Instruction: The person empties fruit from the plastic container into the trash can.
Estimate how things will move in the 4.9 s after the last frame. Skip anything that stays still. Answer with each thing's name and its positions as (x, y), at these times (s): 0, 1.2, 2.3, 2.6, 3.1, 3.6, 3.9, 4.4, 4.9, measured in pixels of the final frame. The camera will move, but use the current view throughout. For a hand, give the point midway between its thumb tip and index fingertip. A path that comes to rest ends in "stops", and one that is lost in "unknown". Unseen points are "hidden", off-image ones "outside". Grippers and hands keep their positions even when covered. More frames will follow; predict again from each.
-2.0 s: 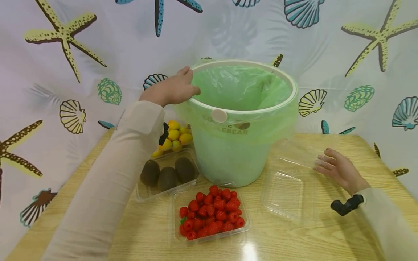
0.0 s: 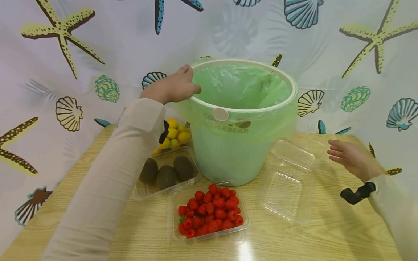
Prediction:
left hand: (187, 82) (188, 82) (187, 80) (184, 80) (165, 83) (139, 110) (128, 132) (130, 162) (140, 176)
right hand: (306, 138) (283, 83) (254, 74) (254, 75) unknown

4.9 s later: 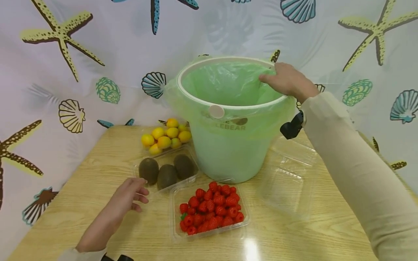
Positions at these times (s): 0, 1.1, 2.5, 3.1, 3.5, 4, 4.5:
left hand: (141, 175) (169, 207) (168, 205) (169, 203) (169, 200) (179, 201) (179, 207)

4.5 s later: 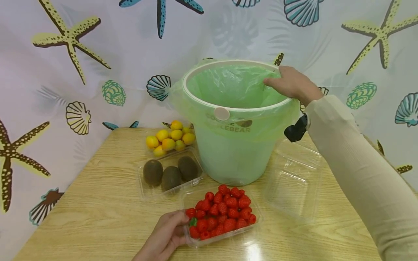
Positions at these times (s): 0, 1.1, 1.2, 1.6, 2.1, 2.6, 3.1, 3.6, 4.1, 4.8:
clear plastic berry tray: (220, 217) (194, 206) (188, 202) (170, 185) (142, 155) (124, 115) (133, 79) (163, 78) (174, 71) (185, 68)
pile of red berries: (221, 213) (197, 201) (192, 197) (174, 180) (146, 149) (127, 110) (140, 75) (169, 75) (177, 69) (188, 68)
left hand: (183, 208) (157, 200) (152, 198) (132, 185) (107, 155) (91, 124) (102, 90) (129, 83) (143, 69) (155, 58)

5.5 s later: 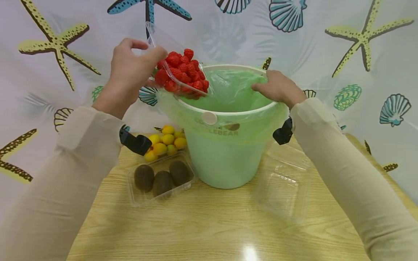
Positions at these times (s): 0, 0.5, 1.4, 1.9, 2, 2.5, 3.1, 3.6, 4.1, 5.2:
clear plastic berry tray: (178, 67) (182, 68) (189, 68) (191, 66) (190, 67) (189, 66) (184, 66) (174, 72) (168, 84) (126, 127)
pile of red berries: (182, 74) (187, 78) (201, 91) (203, 91) (199, 88) hidden hidden hidden hidden hidden
left hand: (152, 55) (159, 56) (174, 59) (169, 59) (166, 60) (169, 60) (160, 59) (152, 60) (141, 68) (93, 120)

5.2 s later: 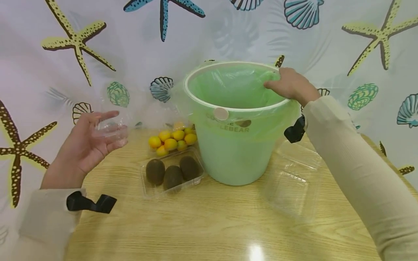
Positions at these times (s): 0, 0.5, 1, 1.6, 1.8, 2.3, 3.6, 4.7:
clear plastic berry tray: (140, 122) (160, 163) (192, 193) (218, 212) (223, 215) (222, 214) (226, 213) (226, 213)
left hand: (110, 114) (126, 151) (161, 174) (186, 187) (189, 188) (187, 192) (139, 178) (141, 168)

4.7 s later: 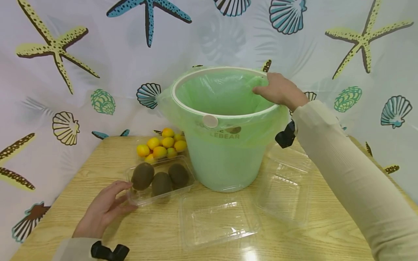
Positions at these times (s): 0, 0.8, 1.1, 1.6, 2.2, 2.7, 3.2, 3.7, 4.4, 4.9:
clear plastic kiwi tray: (161, 182) (151, 174) (138, 164) (121, 132) (111, 94) (141, 78) (177, 80) (189, 85) (200, 82) (207, 85)
brown kiwi: (142, 176) (131, 172) (114, 159) (97, 128) (84, 91) (118, 70) (155, 69) (172, 68) (200, 81) (211, 100)
brown kiwi: (161, 186) (153, 175) (139, 163) (126, 131) (117, 94) (149, 77) (183, 81) (194, 87) (189, 91) (198, 100)
brown kiwi: (178, 175) (169, 163) (155, 151) (142, 120) (133, 83) (166, 69) (199, 74) (209, 85) (213, 90) (217, 86)
left hand: (128, 178) (120, 172) (105, 158) (92, 131) (83, 99) (109, 79) (142, 76) (161, 72) (173, 69) (190, 77)

